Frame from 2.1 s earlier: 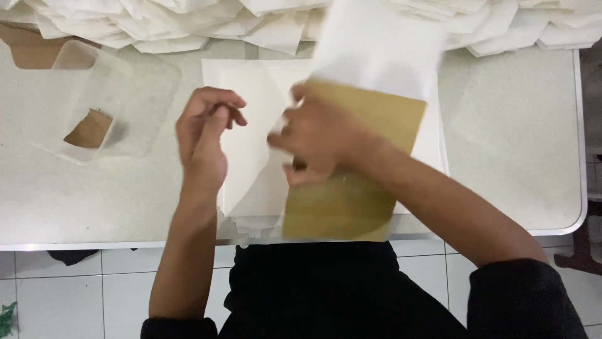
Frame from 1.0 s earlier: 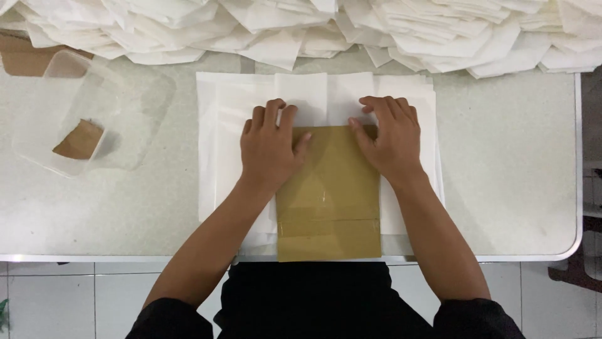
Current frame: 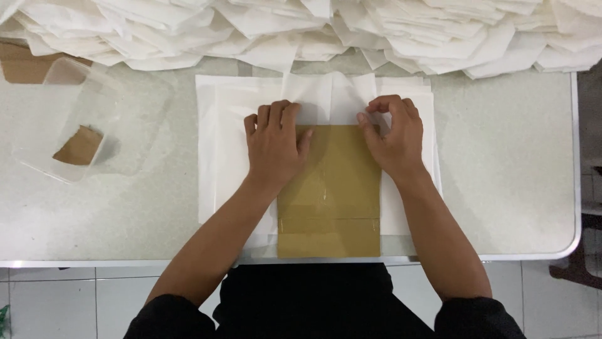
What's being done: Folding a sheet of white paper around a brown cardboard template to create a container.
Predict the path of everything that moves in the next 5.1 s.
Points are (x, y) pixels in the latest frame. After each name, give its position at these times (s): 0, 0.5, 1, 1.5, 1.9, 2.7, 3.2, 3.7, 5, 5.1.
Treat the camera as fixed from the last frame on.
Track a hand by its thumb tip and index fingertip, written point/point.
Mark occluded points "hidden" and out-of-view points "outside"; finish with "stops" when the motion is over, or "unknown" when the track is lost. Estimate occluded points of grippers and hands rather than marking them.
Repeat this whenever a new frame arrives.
folded white paper sheet: (330, 100) (334, 103) (331, 111) (334, 111) (338, 113) (342, 107) (344, 111) (334, 108) stops
left hand: (308, 131)/(298, 111) (309, 134)/(306, 114) (319, 136)/(321, 125) (346, 157)/(338, 145) (342, 153)/(337, 149) (356, 123)/(336, 140) (349, 129)/(355, 91) (312, 137)/(307, 114) (318, 138)/(326, 128) (321, 141)/(328, 130)
right hand: (363, 115)/(371, 111) (351, 126)/(366, 114) (341, 137)/(349, 122) (348, 138)/(344, 123) (349, 131)/(348, 107) (348, 132)/(351, 104) (346, 131)/(358, 96) (351, 131)/(354, 109) (346, 132)/(340, 129) (342, 135)/(338, 132)

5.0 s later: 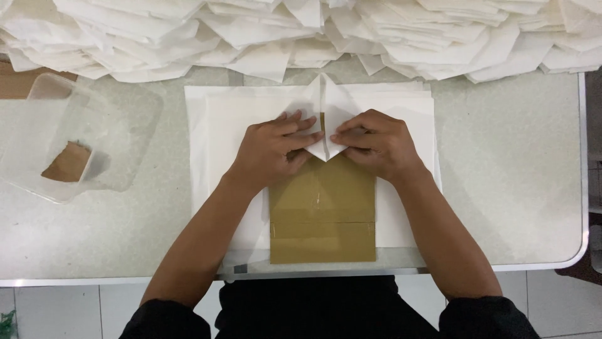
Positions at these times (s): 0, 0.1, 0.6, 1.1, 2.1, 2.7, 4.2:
left hand: (314, 148)/(322, 138) (317, 151)/(324, 140) (312, 155)/(327, 143) (309, 140)/(317, 123) (318, 163)/(329, 135) stops
right hand: (342, 142)/(336, 139) (339, 145)/(334, 142) (324, 165)/(323, 163) (324, 172)/(325, 175) (360, 134)/(369, 135) (350, 145)/(357, 152) (368, 133)/(384, 147)

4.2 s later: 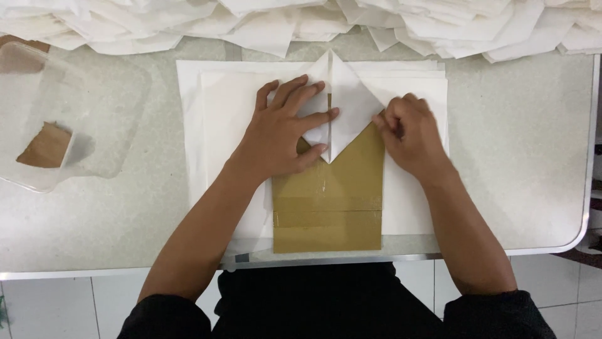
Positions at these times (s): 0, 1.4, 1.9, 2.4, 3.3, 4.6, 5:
left hand: (322, 149)/(335, 117) (324, 149)/(332, 118) (326, 148)/(329, 86) (296, 110)/(298, 92) (287, 123)/(280, 130) (308, 137)/(302, 136) (317, 147)/(311, 152)
right hand: (377, 115)/(394, 130) (343, 151)/(359, 161) (346, 98)/(341, 67) (331, 103)/(317, 86) stops

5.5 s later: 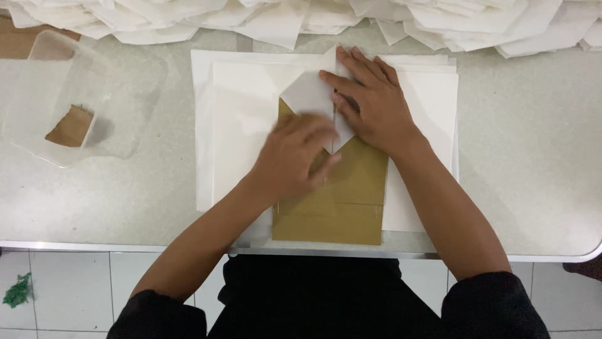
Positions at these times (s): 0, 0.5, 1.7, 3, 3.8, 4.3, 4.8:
folded white paper sheet: (328, 100) (327, 101) (341, 99) stops
left hand: (334, 156)/(331, 139) (314, 124)/(311, 107) (338, 128)/(343, 95) (337, 127)/(340, 101) (338, 129)/(342, 102) (340, 131)/(344, 105) (341, 132)/(344, 105)
right hand: (336, 94)/(323, 74) (317, 95)/(302, 85) (369, 102)/(362, 80) (351, 46)/(348, 54) (353, 43)/(346, 49) (348, 53)/(356, 45) (334, 50)/(342, 46)

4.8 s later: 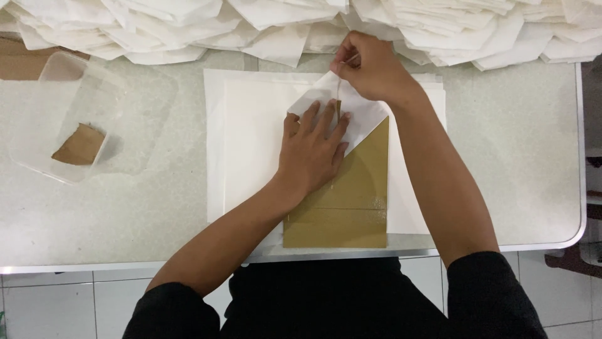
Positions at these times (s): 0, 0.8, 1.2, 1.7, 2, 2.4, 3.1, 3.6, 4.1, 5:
folded white paper sheet: (340, 110) (346, 112) (343, 111) (346, 118) (338, 122) (341, 122) (343, 121) (342, 120) (343, 121) (341, 114)
left hand: (343, 140)/(345, 115) (342, 144)/(344, 107) (343, 144)/(349, 111) (342, 142)/(346, 112) (342, 137)/(332, 100) (327, 131)/(335, 110) (329, 131)/(331, 117) (330, 131)/(330, 118) (334, 138)/(332, 116) (322, 135)/(320, 131)
right hand: (334, 66)/(341, 63) (334, 79)/(339, 75) (334, 69)/(342, 61) (334, 95)/(340, 93) (342, 110)/(337, 105) (353, 103)/(349, 98) (347, 91)/(348, 92) (358, 90)/(360, 95) (339, 92)/(342, 91) (354, 137)/(353, 130)

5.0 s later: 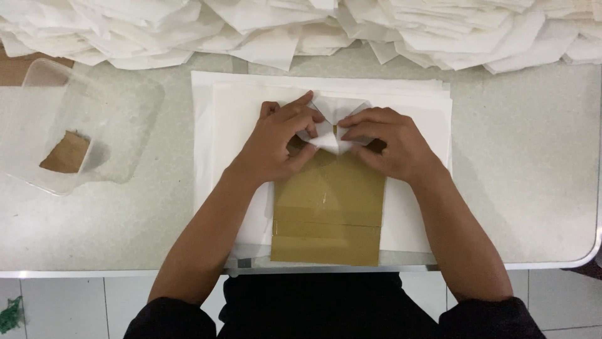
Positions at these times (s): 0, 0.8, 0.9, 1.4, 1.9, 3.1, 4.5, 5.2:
folded white paper sheet: (335, 123) (336, 121) (335, 121) (333, 123) (332, 123) (335, 122) (335, 117) (333, 111)
left hand: (314, 146)/(311, 141) (324, 138)/(322, 142) (324, 136)/(324, 140) (325, 137)/(326, 118) (322, 129)/(328, 120) (325, 130)/(323, 131) (320, 135)/(323, 129) (306, 122)/(316, 88)
right hand: (348, 148)/(348, 140) (338, 133)/(345, 136) (339, 131)/(344, 135) (337, 130)/(341, 117) (335, 130)/(335, 126) (353, 145)/(355, 137) (343, 133)/(343, 129) (341, 103)/(352, 112)

